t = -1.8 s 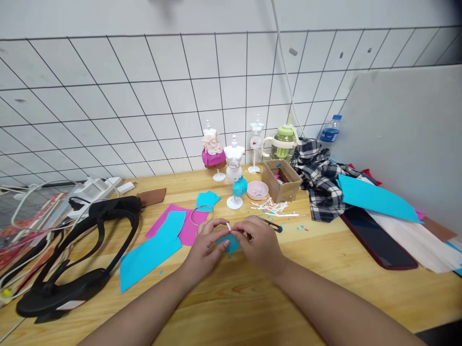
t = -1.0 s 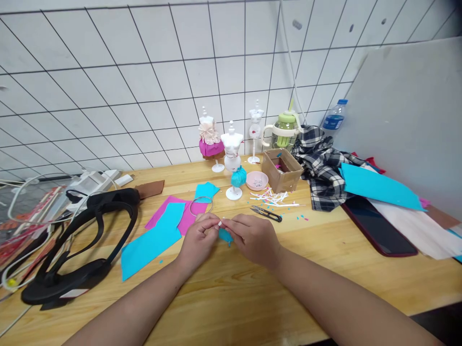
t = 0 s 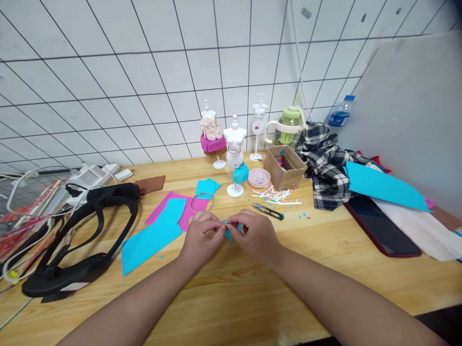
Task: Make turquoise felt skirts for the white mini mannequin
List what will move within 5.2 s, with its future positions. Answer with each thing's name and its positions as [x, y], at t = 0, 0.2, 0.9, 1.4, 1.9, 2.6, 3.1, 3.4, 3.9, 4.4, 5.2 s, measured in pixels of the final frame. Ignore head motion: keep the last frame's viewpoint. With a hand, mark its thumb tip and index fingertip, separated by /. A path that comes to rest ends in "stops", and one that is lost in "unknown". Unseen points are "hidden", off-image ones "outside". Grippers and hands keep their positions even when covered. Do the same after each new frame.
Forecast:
right hand: [230, 226]/[227, 226] [230, 224]/[228, 225] [231, 231]/[219, 225] [229, 228]/[226, 228] [229, 227]/[224, 227] [228, 228]/[226, 228] [229, 227]/[228, 229] [230, 224]/[227, 225] [229, 228]/[227, 231] [229, 227]/[229, 228] [234, 219]/[236, 220]

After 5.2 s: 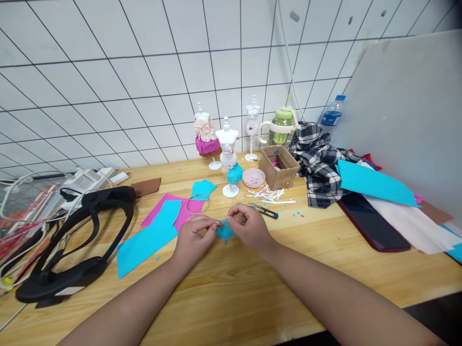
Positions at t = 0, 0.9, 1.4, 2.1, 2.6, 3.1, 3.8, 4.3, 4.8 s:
gathered turquoise skirt piece: [225, 231] [225, 231] [225, 231] [225, 231] [223, 231] [228, 218] [234, 211] [228, 216] [226, 237]
left hand: [217, 224]/[223, 227] [217, 226]/[223, 227] [217, 227]/[222, 228] [221, 230]/[224, 228] [209, 216]/[214, 211] [230, 230]/[229, 232] [232, 235]/[228, 226] [228, 227]/[226, 223] [223, 233]/[225, 232]
right hand: [228, 220]/[230, 221] [273, 190]/[267, 181] [224, 224]/[223, 221] [223, 229]/[223, 229] [230, 226]/[232, 194] [234, 212]/[242, 188] [238, 208]/[249, 186] [233, 214]/[241, 194] [227, 228]/[233, 195]

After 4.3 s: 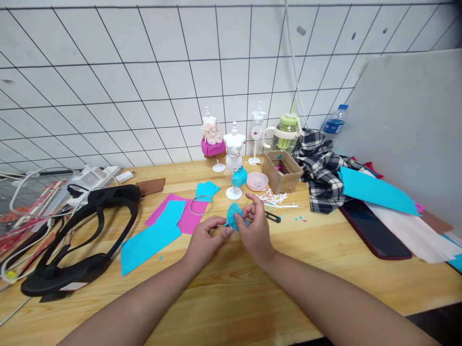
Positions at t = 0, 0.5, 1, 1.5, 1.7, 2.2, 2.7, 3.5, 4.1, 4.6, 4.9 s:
gathered turquoise skirt piece: [235, 216] [232, 237] [225, 232] [226, 232] [226, 232] [220, 232] [222, 234] [223, 237] [223, 234] [224, 235] [219, 235]
left hand: [232, 228]/[231, 224] [227, 234]/[229, 233] [226, 223]/[226, 222] [225, 223]/[226, 221] [226, 223]/[226, 222] [221, 220]/[220, 218] [224, 223]/[223, 224] [229, 226]/[229, 227] [225, 223]/[225, 221] [226, 225]/[226, 220] [226, 224]/[224, 210]
right hand: [238, 215]/[246, 196] [232, 229]/[239, 197] [233, 223]/[235, 205] [232, 220]/[229, 220] [231, 221]/[228, 220] [231, 229]/[219, 220] [235, 224]/[228, 220] [230, 226]/[230, 226] [232, 224]/[228, 219] [235, 224]/[230, 219] [229, 230]/[228, 226]

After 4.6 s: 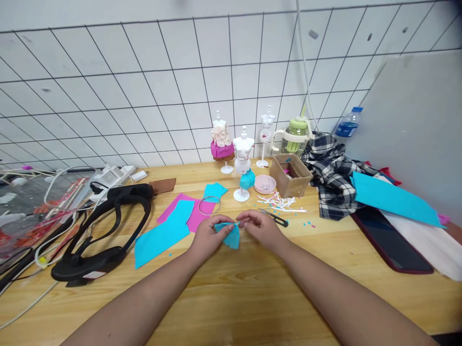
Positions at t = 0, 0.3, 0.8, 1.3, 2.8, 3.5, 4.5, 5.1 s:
gathered turquoise skirt piece: [231, 235] [226, 236] [241, 233] [239, 230] [239, 234] [244, 227] [242, 219] [226, 203]
white mini mannequin with turquoise skirt: [243, 165] [243, 165] [243, 165] [243, 165] [243, 165] [243, 165] [228, 176] [229, 184]
left hand: [234, 226]/[233, 221] [233, 225]/[231, 211] [233, 227]/[232, 231] [231, 221]/[234, 220] [233, 224]/[234, 227] [236, 218]/[234, 206] [232, 217]/[235, 218] [230, 222]/[236, 225]
right hand: [242, 225]/[237, 221] [236, 231]/[235, 227] [240, 224]/[239, 213] [237, 231]/[237, 215] [240, 224]/[237, 214] [241, 229]/[243, 226] [249, 205]/[248, 208] [236, 198]/[235, 198]

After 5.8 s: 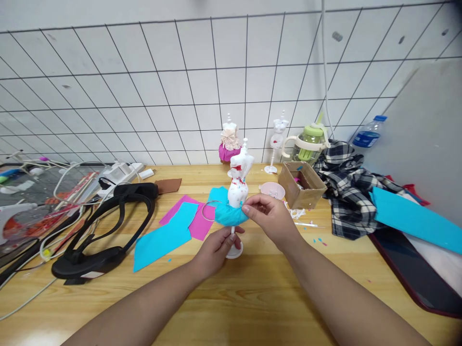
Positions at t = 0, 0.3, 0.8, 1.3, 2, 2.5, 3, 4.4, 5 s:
white mini mannequin with turquoise skirt: [238, 193] [238, 193] [241, 195] [246, 197] [228, 187] [212, 195] [224, 195] [223, 200] [220, 199]
right hand: [242, 207]/[244, 208] [243, 208]/[244, 208] [244, 209]/[252, 202] [243, 210]/[243, 198] [239, 213]/[238, 212] [242, 215]/[240, 202] [245, 214]/[240, 201] [240, 213]/[246, 229] [238, 225]/[241, 232]

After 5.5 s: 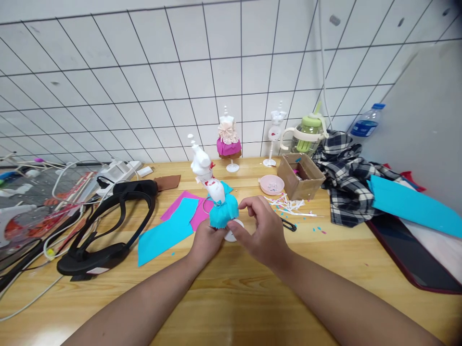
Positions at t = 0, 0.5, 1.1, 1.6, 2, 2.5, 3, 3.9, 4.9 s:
white mini mannequin with turquoise skirt: [215, 190] [215, 190] [212, 190] [216, 189] [214, 187] [215, 185] [214, 182] [230, 190] [236, 189]
right hand: [232, 221]/[240, 212] [241, 213]/[244, 220] [243, 201]/[237, 208] [245, 197]/[241, 217] [238, 205]/[244, 226] [236, 215]/[243, 220] [238, 216]/[239, 219] [238, 210]/[242, 222] [245, 206]/[250, 214]

